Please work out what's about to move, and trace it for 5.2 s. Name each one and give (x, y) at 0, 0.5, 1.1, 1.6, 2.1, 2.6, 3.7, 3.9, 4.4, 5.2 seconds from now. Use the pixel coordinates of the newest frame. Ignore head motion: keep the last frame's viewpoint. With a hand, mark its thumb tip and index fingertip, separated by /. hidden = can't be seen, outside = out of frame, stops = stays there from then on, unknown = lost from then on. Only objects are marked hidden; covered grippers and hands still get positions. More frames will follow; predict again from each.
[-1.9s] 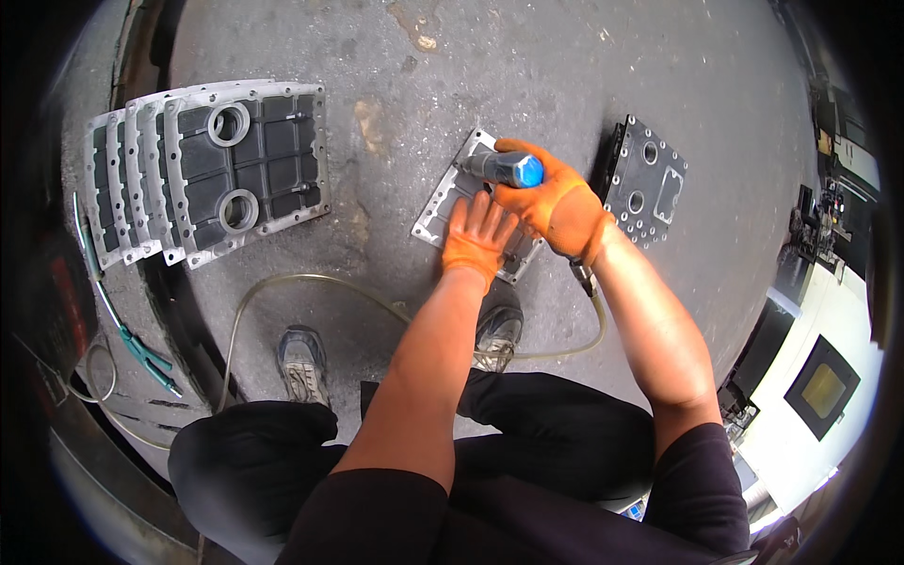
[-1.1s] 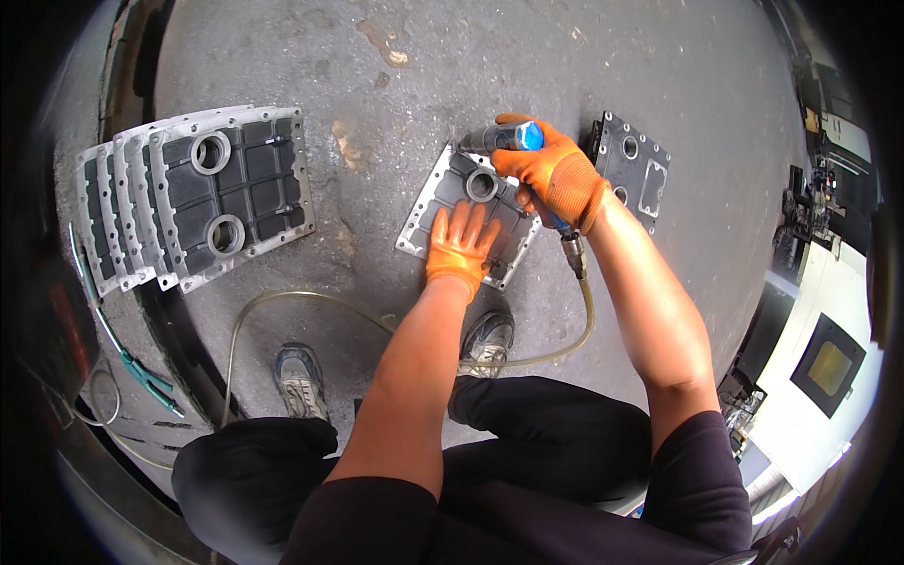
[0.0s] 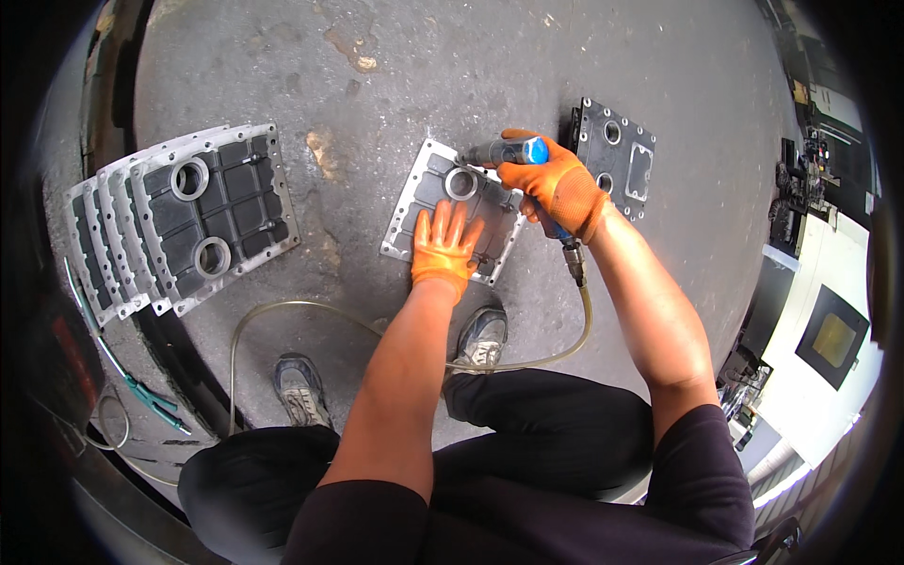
blue and silver pneumatic drill: (518, 153) (542, 159) (539, 166) (569, 187) (545, 208) (545, 196) (559, 272) (559, 265) (558, 267) (569, 273)
gray cast metal cover plate: (454, 213) (454, 210) (453, 212) (454, 212) (454, 215) (455, 218) (451, 225) (448, 224) (454, 231) (442, 190)
right hand: (502, 172)/(502, 145) (528, 178)/(530, 149) (523, 184)/(524, 161) (557, 202)/(559, 177) (537, 233)/(539, 194) (541, 217)/(539, 174) (549, 283)/(558, 258) (549, 280)/(559, 251) (546, 281)/(554, 254) (557, 291)/(563, 253)

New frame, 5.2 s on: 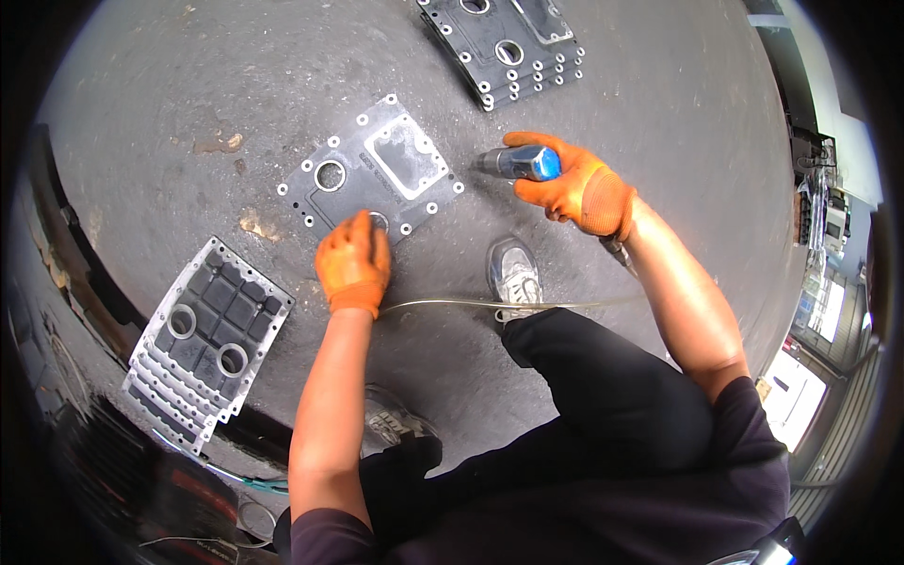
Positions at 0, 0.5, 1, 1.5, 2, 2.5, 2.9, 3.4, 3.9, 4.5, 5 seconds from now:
blue and silver pneumatic drill: (525, 164) (493, 169) (425, 171) (292, 185) (294, 180) (296, 196) (287, 200) (579, 201) (571, 242) (574, 238) (563, 211)
gray cast metal cover plate: (370, 175) (372, 181) (373, 178) (380, 174) (381, 174) (381, 174) (380, 172) (377, 186) (460, 102) (497, 26) (497, 26)
left hand: (376, 230)/(364, 213) (352, 221)/(320, 234) (363, 218)/(328, 221) (366, 210)/(343, 215) (367, 210)/(343, 214) (365, 209)/(344, 213) (366, 208)/(341, 211) (363, 209)/(368, 228) (417, 136)/(405, 146) (434, 119)/(416, 102) (233, 351)/(199, 305)
right hand: (521, 191)/(510, 147) (489, 199)/(479, 160) (430, 211)/(409, 158) (289, 222)/(294, 182) (299, 219)/(293, 181) (295, 233)/(306, 202) (289, 237)/(301, 205) (574, 226)/(572, 185) (565, 259)/(567, 225) (573, 258)/(574, 225) (566, 229)/(559, 197)

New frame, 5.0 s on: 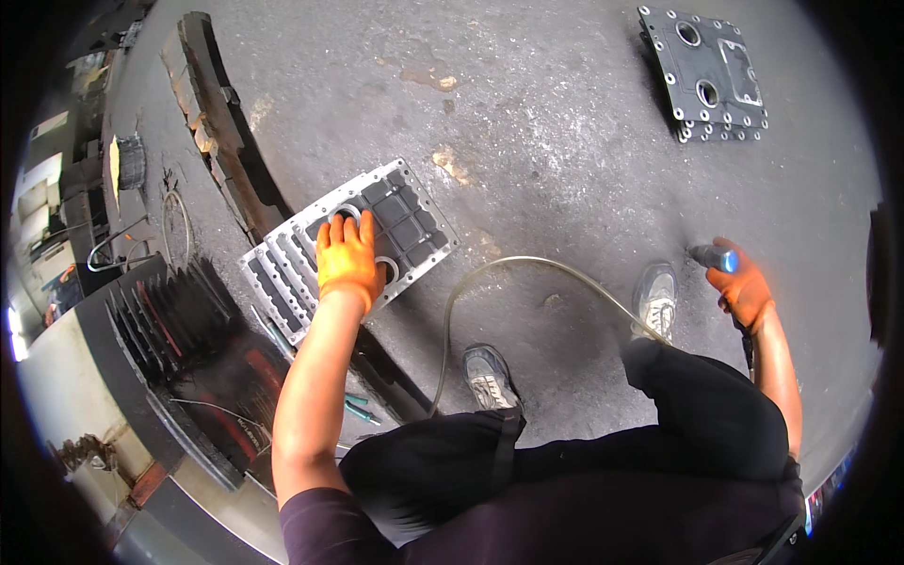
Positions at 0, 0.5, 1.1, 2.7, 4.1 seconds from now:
blue and silver pneumatic drill: (716, 258) (711, 270) (713, 246) (668, 101) (675, 131)
gray cast metal cover plate: (377, 236) (395, 221) (571, 179) stops
left hand: (378, 264)/(363, 210) (394, 255)/(398, 191) (553, 209)/(561, 155) (582, 204)/(574, 157) (605, 225)/(586, 157)
right hand: (714, 275)/(716, 244) (702, 285)/(711, 255) (705, 265)/(711, 222) (652, 112)/(657, 100) (665, 151)/(665, 126)

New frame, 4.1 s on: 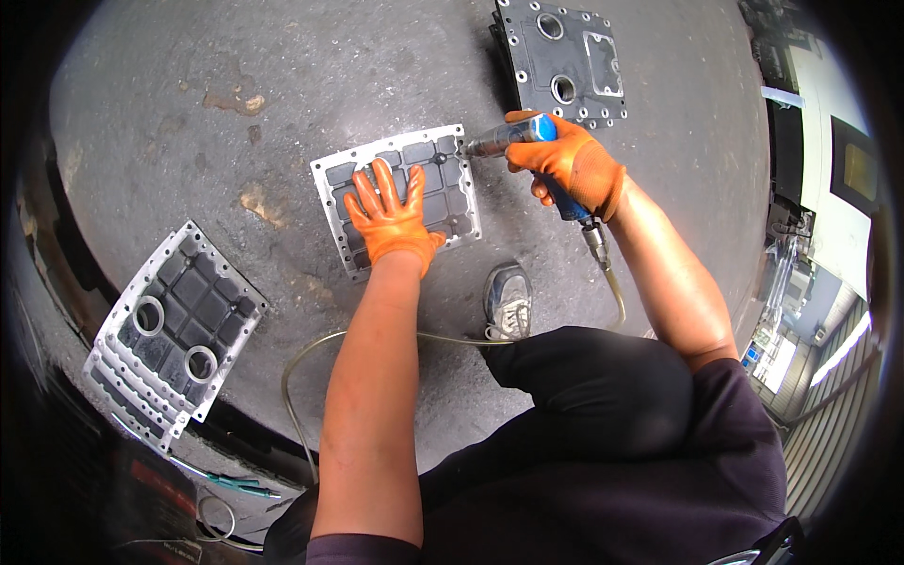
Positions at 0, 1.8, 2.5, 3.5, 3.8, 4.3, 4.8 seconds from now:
blue and silver pneumatic drill: (523, 134) (518, 177) (533, 211) (536, 237) (528, 254) (525, 242) (503, 262)
right hand: (512, 159)/(509, 128) (512, 204)/(507, 167) (525, 235)/(518, 200) (528, 262)/(523, 224) (520, 278)/(512, 229) (518, 269)/(512, 227) (498, 286)/(489, 240)

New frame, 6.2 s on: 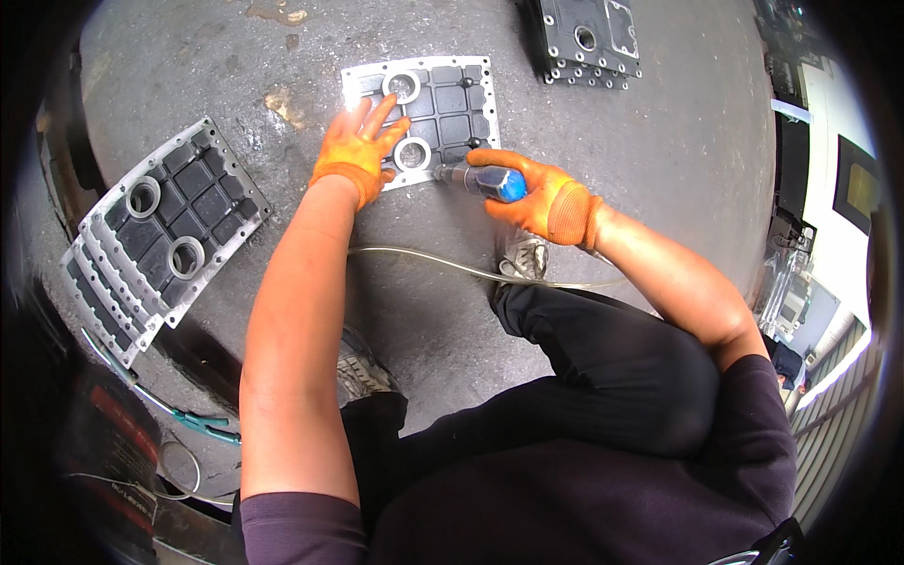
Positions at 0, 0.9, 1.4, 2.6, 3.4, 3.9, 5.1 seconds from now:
blue and silver pneumatic drill: (493, 182) (480, 183) (457, 197) (406, 196) (410, 182) (408, 145) (395, 121)
left hand: (384, 174)/(405, 121) (385, 170)/(401, 124) (360, 183)/(371, 144) (353, 176)/(373, 144) (368, 171)/(368, 131) (386, 170)/(321, 145) (393, 161)/(322, 141)
right hand: (488, 208)/(471, 161) (483, 207)/(453, 161) (458, 223)/(424, 177) (420, 220)/(378, 185) (421, 209)/(385, 169) (418, 178)/(392, 137) (398, 158)/(376, 118)

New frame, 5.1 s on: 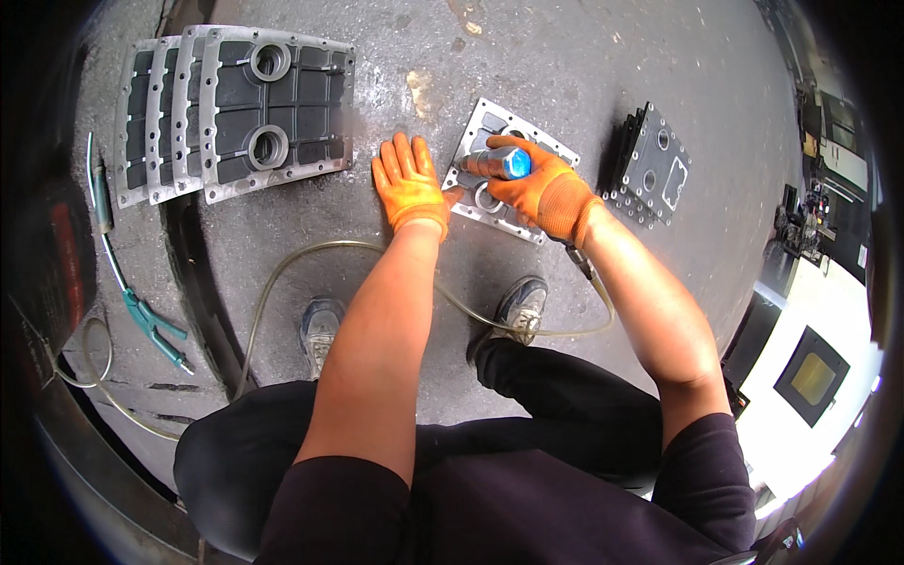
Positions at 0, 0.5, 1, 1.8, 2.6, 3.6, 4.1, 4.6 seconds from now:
blue and silver pneumatic drill: (503, 164) (507, 154) (525, 136) (510, 133) (544, 100) (523, 87) (569, 111) (540, 125)
gray cast metal cover plate: (510, 169) (511, 173) (497, 173) (486, 179) hidden (496, 175) stops
left hand: (458, 189)/(414, 137) (455, 190)/(412, 141) (517, 219)/(517, 174) (515, 224)/(511, 184) unknown
right hand: (492, 193)/(486, 151) (494, 187)/(486, 149) (510, 151)/(511, 120) (512, 164)/(502, 122) (533, 117)/(528, 90) (514, 107)/(518, 82) (559, 122)/(554, 104) (537, 149)/(530, 109)

